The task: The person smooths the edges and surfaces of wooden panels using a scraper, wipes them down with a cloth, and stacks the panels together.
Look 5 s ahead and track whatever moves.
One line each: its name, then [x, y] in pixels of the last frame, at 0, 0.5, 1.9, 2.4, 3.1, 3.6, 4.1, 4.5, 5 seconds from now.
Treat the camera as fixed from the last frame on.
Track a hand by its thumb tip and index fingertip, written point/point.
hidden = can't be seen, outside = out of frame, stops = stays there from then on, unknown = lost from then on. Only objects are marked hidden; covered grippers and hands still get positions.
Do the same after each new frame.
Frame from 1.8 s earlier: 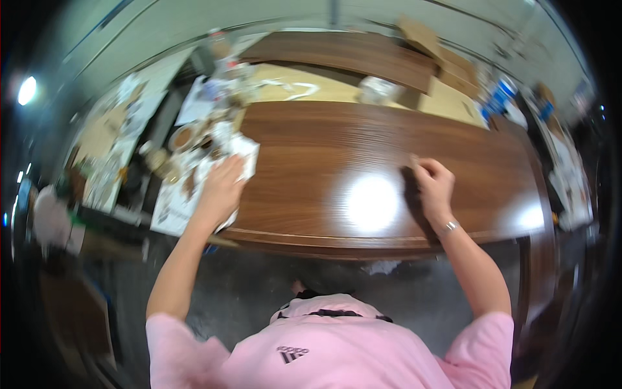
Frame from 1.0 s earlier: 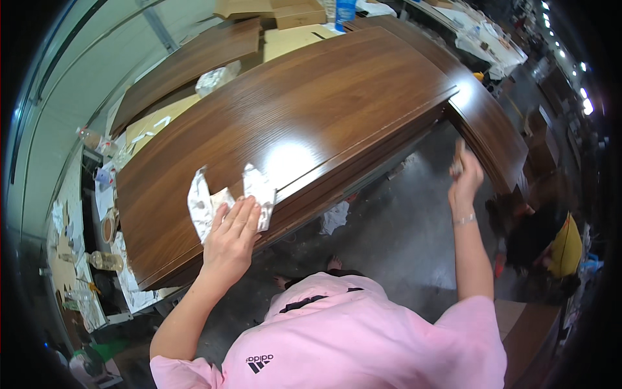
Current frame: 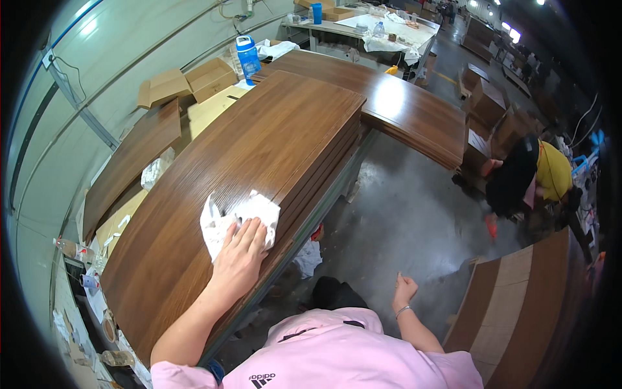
white cloth: [239, 220] [316, 134] [312, 134] [321, 126] [307, 145] [274, 180] [316, 132] [301, 153] [314, 138]
brown-stained flat scraper: [399, 278] [389, 231] [296, 93] [297, 96] [300, 94] stops
left hand: [260, 256]/[262, 228] [336, 157]/[338, 134] [324, 156]/[329, 134] [343, 143]/[342, 127] [329, 163]/[330, 145] [299, 198]/[298, 183] [340, 150]/[337, 134] [323, 173]/[325, 154] [337, 155]/[337, 134]
right hand: [398, 275]/[397, 280] [389, 231]/[390, 233] [297, 94]/[300, 100] [300, 96]/[301, 102] [303, 94]/[305, 100] stops

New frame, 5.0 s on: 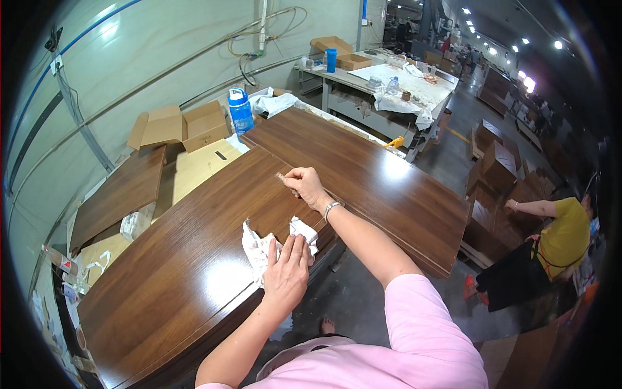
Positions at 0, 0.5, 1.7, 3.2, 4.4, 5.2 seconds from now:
white cloth: [278, 245] [236, 281] [279, 246] [218, 303] [275, 249] [262, 265]
left hand: [301, 267]/[304, 243] [259, 300]/[261, 286] [303, 268]/[304, 245] [244, 319]/[244, 304] [304, 262]/[304, 238] [284, 283]/[286, 259]

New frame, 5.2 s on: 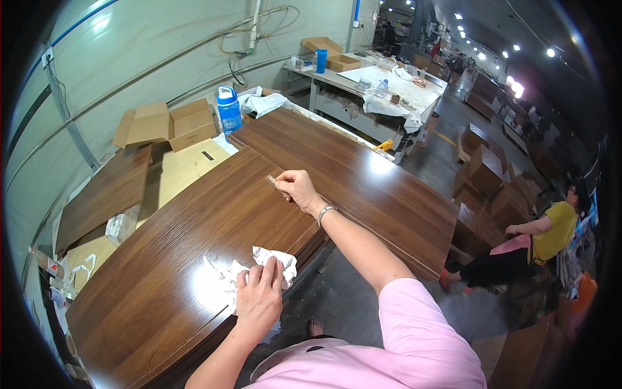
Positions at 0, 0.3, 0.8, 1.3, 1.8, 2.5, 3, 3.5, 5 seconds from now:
white cloth: [253, 271] [249, 274] [249, 275] [251, 274] [273, 251] [261, 260] [230, 297] [203, 281] [238, 272]
left hand: [276, 289]/[277, 265] [272, 291]/[273, 269] [271, 291]/[274, 269] [275, 289]/[274, 267] [305, 262]/[300, 240] [288, 279]/[290, 254] [232, 304]/[230, 290] [244, 297]/[228, 273] [247, 276]/[239, 264]

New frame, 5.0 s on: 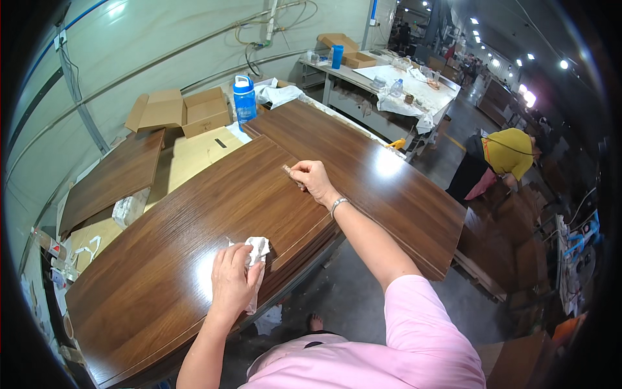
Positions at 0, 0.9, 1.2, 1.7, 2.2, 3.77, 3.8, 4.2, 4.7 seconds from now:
white cloth: [249, 259] [257, 251] [249, 262] [167, 317] [148, 346] [229, 268] [232, 266] [272, 237] [330, 195]
brown-stained flat scraper: [289, 170] [287, 169] [288, 170] [288, 170] [285, 171] [177, 233] stops
left hand: [257, 263]/[251, 250] [269, 279]/[267, 258] [261, 287]/[257, 268] [180, 338]/[173, 326] [164, 345]/[152, 332] [180, 249]/[181, 250] stops
right hand: [290, 173]/[290, 177] [290, 172]/[290, 176] [291, 173]/[290, 176] [290, 172]/[290, 176] [287, 172]/[286, 176] [227, 307]/[229, 298] [228, 308]/[231, 300] [263, 274]/[264, 267] [322, 215]/[325, 209]

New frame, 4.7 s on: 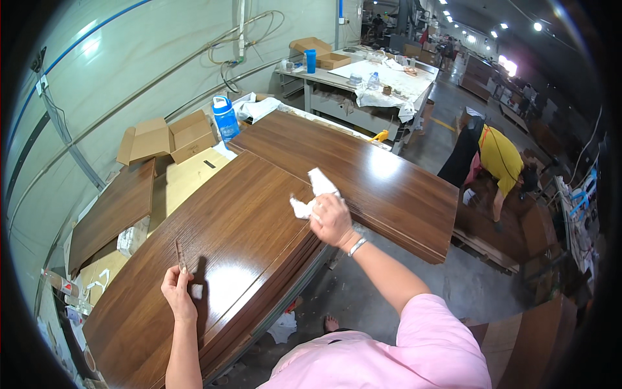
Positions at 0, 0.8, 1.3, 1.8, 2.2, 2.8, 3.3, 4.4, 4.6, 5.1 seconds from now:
white cloth: [316, 196] [276, 232] [314, 198] [354, 188] [346, 190] [336, 204] [352, 192] [351, 201] stops
right hand: [312, 217]/[314, 211] [274, 260]/[279, 224] [316, 206]/[323, 196] [358, 172]/[359, 172] [345, 182]/[349, 182] [325, 190]/[326, 193] [344, 181]/[351, 188] [331, 194]/[334, 197] stops

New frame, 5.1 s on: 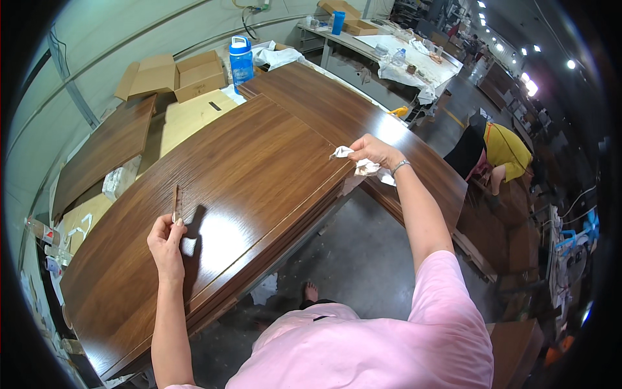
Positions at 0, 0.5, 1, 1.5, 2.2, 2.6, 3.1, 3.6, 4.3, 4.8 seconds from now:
white cloth: [363, 166] [352, 135] [261, 188] [216, 212] [217, 208] [207, 219] [198, 230] [310, 247] [371, 266] [360, 244]
brown-stained flat scraper: [176, 200] [176, 200] [113, 255] [99, 365] [100, 362] [100, 362] hidden hidden hidden hidden
small dark scraper blade: hidden hidden hidden [114, 345] [112, 335] [126, 311] [167, 252] [263, 149] hidden hidden
left hand: [180, 221]/[181, 220] [181, 220]/[182, 217] [121, 278]/[113, 268] [107, 370]/[106, 372] [121, 339]/[117, 336] [107, 346]/[106, 345] [63, 276]/[62, 267] [251, 165]/[250, 159] [317, 137]/[318, 138] [336, 153]/[340, 151]
right hand: [348, 159]/[347, 160] [351, 128]/[351, 121] [273, 207]/[257, 196] [232, 230]/[215, 219] [233, 229]/[220, 217] [225, 241]/[208, 230] [194, 260]/[187, 248] [319, 282]/[309, 269] [372, 271]/[373, 268] [363, 247]/[364, 245]

